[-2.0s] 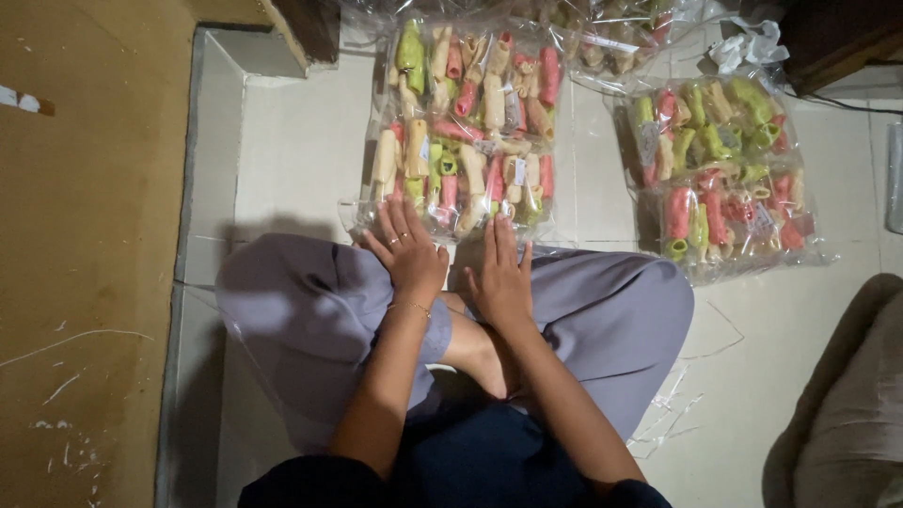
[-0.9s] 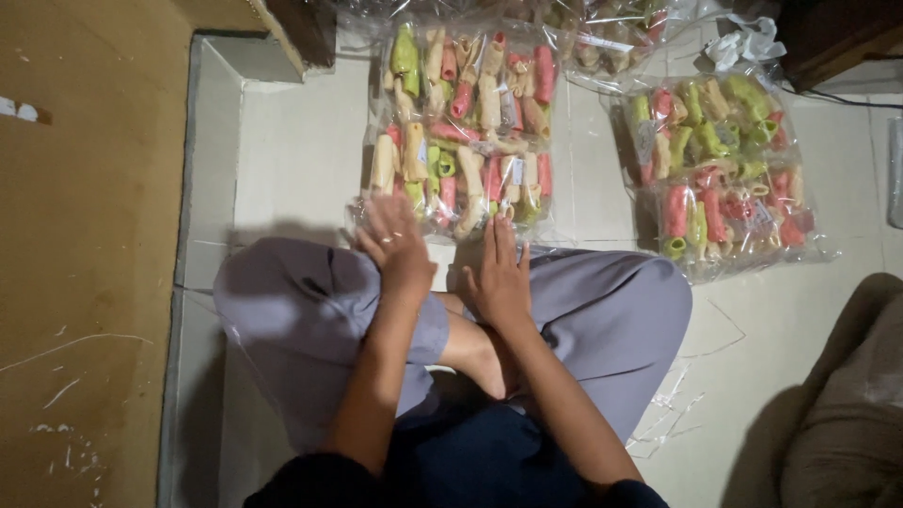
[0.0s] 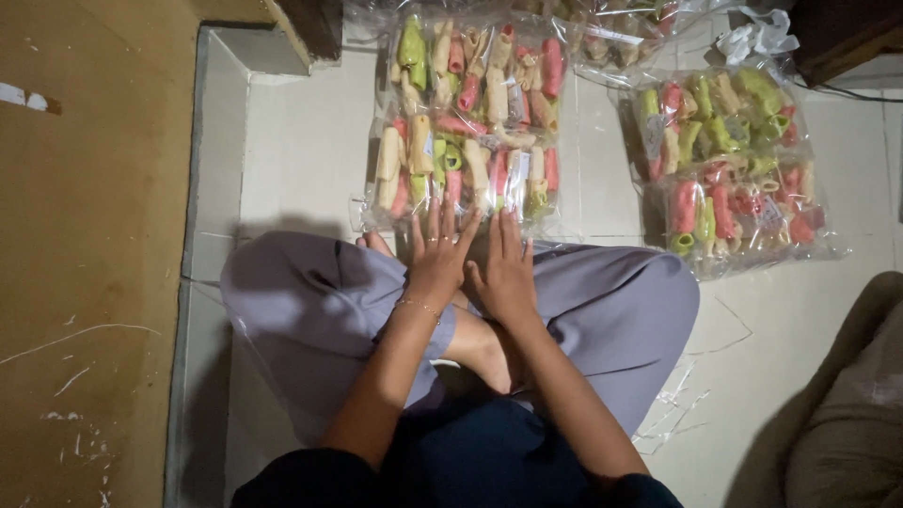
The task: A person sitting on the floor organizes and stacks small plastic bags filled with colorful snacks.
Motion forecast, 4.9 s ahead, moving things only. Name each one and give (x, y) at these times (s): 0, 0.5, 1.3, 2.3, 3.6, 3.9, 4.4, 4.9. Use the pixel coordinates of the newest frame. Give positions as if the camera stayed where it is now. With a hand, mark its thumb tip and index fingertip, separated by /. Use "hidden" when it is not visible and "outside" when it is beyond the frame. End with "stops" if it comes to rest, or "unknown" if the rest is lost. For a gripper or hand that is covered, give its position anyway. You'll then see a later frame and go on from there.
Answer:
left hand: (465, 265)/(477, 210) (458, 266)/(476, 208) (456, 268)/(474, 206) (457, 269)/(475, 207) (474, 269)/(468, 201) (466, 254)/(451, 193) (469, 180)/(455, 129) (473, 156)/(448, 105)
right hand: (469, 267)/(494, 216) (480, 263)/(513, 216) (489, 255)/(528, 215) (509, 227)/(553, 207) (513, 212)/(552, 196) (519, 209)/(557, 201) (508, 183)/(555, 146) (482, 150)/(507, 113)

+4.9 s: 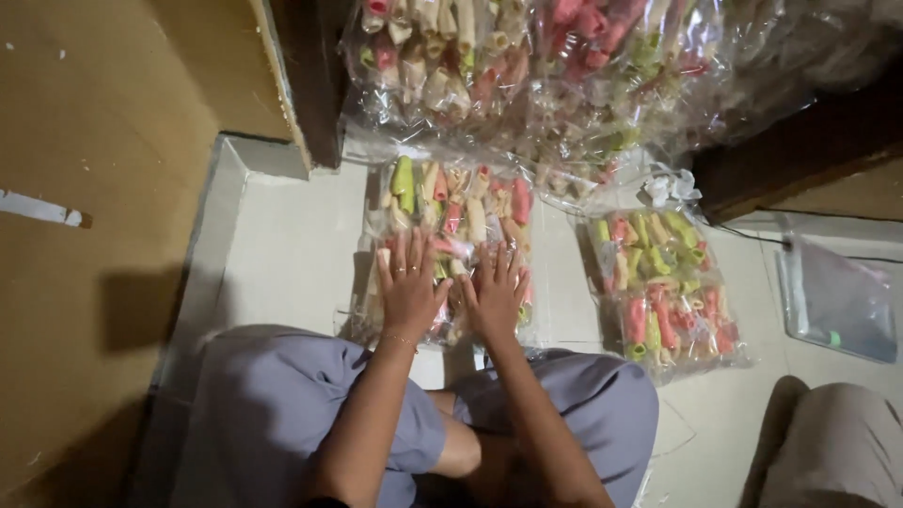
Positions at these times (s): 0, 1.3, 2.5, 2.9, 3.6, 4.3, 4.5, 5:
clear plastic pack of colorful tube snacks: (449, 246) (449, 246) (449, 246) (434, 251) (398, 250) (463, 256) (491, 264) (494, 258)
left hand: (450, 281)/(429, 237) (458, 276)/(449, 243) (396, 250)/(373, 261) (394, 275)/(346, 254) (376, 269)/(328, 237) (455, 294)/(445, 245) (455, 293)/(449, 251) (414, 302)/(384, 280)
right hand: (458, 277)/(481, 245) (459, 294)/(466, 263) (486, 294)/(504, 275) (495, 299)/(506, 280) (440, 326)/(432, 311) (470, 316)/(460, 301) (497, 308)/(489, 292) (578, 322)/(563, 303)

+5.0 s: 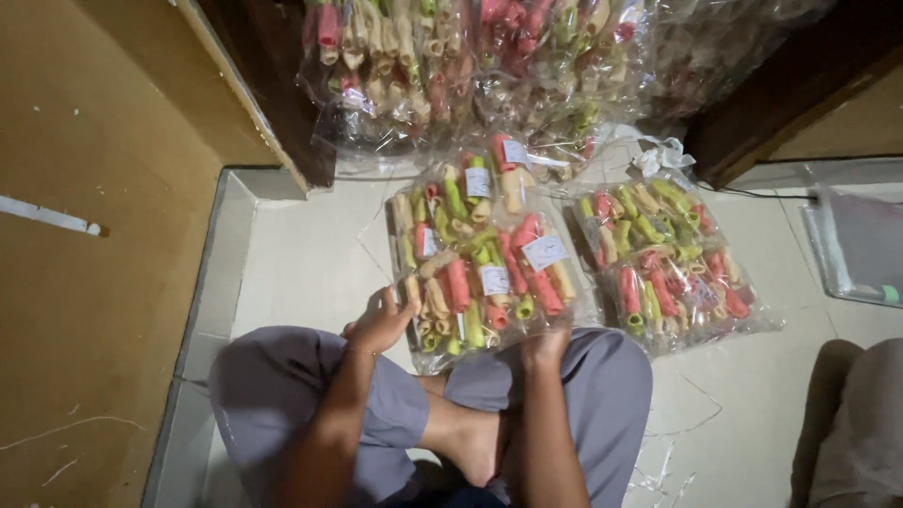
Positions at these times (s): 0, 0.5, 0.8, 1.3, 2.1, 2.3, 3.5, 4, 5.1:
clear plastic pack of colorful tube snacks: (483, 251) (487, 249) (481, 249) (451, 248) stops
left hand: (416, 302)/(391, 288) (425, 309)/(392, 287) (415, 302)/(387, 284) (391, 290)/(354, 275) (448, 313)/(446, 277) (447, 315)/(448, 280) (443, 319)/(446, 286) (442, 317)/(446, 287) (454, 325)/(462, 291)
right hand: (574, 302)/(559, 287) (606, 302)/(632, 295) (585, 297)/(619, 285) (543, 301)/(543, 279) (452, 316)/(467, 284) (450, 319)/(460, 289) (422, 334)/(421, 301) (424, 333)/(420, 305) (416, 341)/(418, 310)

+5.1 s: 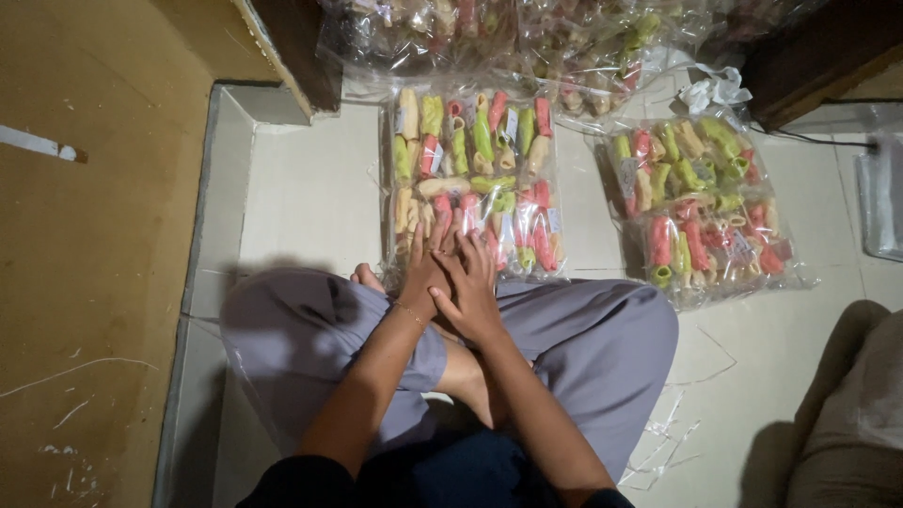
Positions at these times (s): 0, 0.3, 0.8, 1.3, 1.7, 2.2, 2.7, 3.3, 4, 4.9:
right hand: (428, 286)/(431, 251) (428, 286)/(430, 252) (429, 286)/(427, 253) (429, 285)/(435, 246) (424, 289)/(423, 257) (421, 292)/(426, 251) (426, 285)/(443, 245) (425, 285)/(441, 256) (426, 285)/(440, 255) (451, 262)/(469, 232)

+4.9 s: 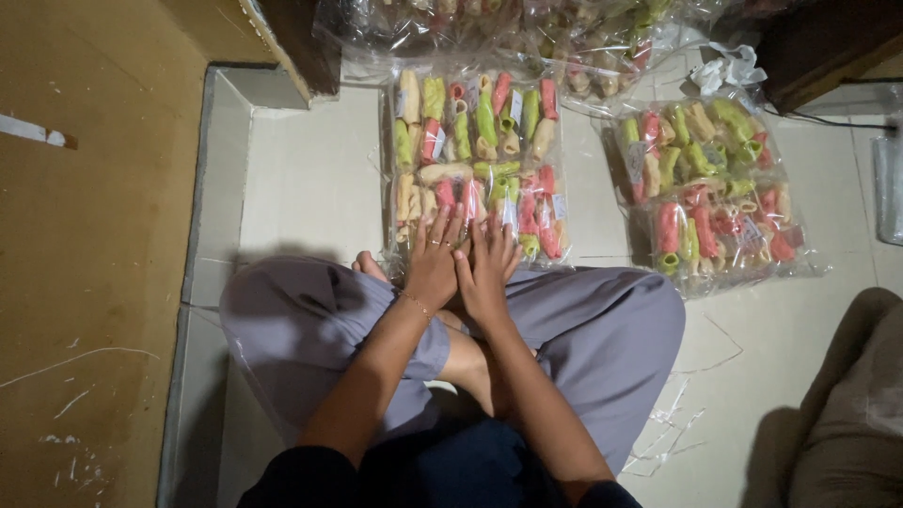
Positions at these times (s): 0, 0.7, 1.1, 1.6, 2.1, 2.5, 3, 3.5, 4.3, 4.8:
left hand: (469, 254)/(475, 233) (468, 254)/(476, 214) (466, 253)/(459, 205) (467, 251)/(456, 203) (451, 226)/(435, 189) (422, 209)/(388, 183) (411, 198)/(381, 196) (453, 203)/(433, 155) (468, 219)/(457, 170) (469, 225)/(461, 175)
right hand: (455, 250)/(472, 219) (469, 247)/(499, 219) (474, 245)/(508, 218) (482, 246)/(508, 218) (491, 240)/(522, 216) (454, 252)/(474, 216) (434, 282)/(429, 232) (482, 208)/(506, 162) (484, 201)/(505, 162) (473, 205)/(486, 166)

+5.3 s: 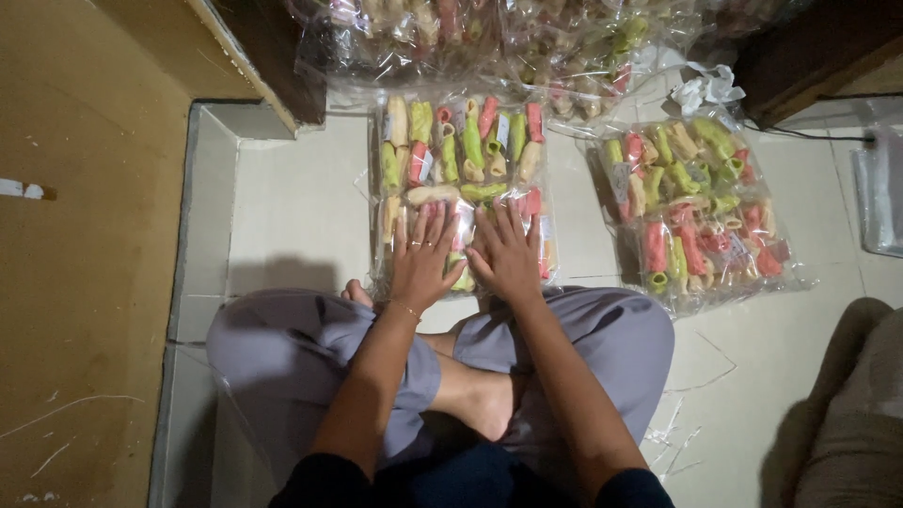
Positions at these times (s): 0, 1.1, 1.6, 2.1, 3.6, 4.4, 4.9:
clear plastic pack of colorful tube snacks: (461, 193) (461, 193) (461, 193) (461, 193) (455, 190) (496, 214) (473, 208)
left hand: (465, 259)/(459, 214) (438, 238)/(416, 200) (424, 232)/(396, 198) (386, 206)/(367, 212) (385, 229)/(384, 225) (380, 225)/(407, 230) (367, 222)/(383, 225)
right hand: (464, 250)/(475, 209) (489, 234)/(511, 198) (490, 234)/(514, 198) (435, 281)/(456, 220) (505, 288)/(527, 205) (640, 254)/(616, 242) (572, 296)/(599, 255)

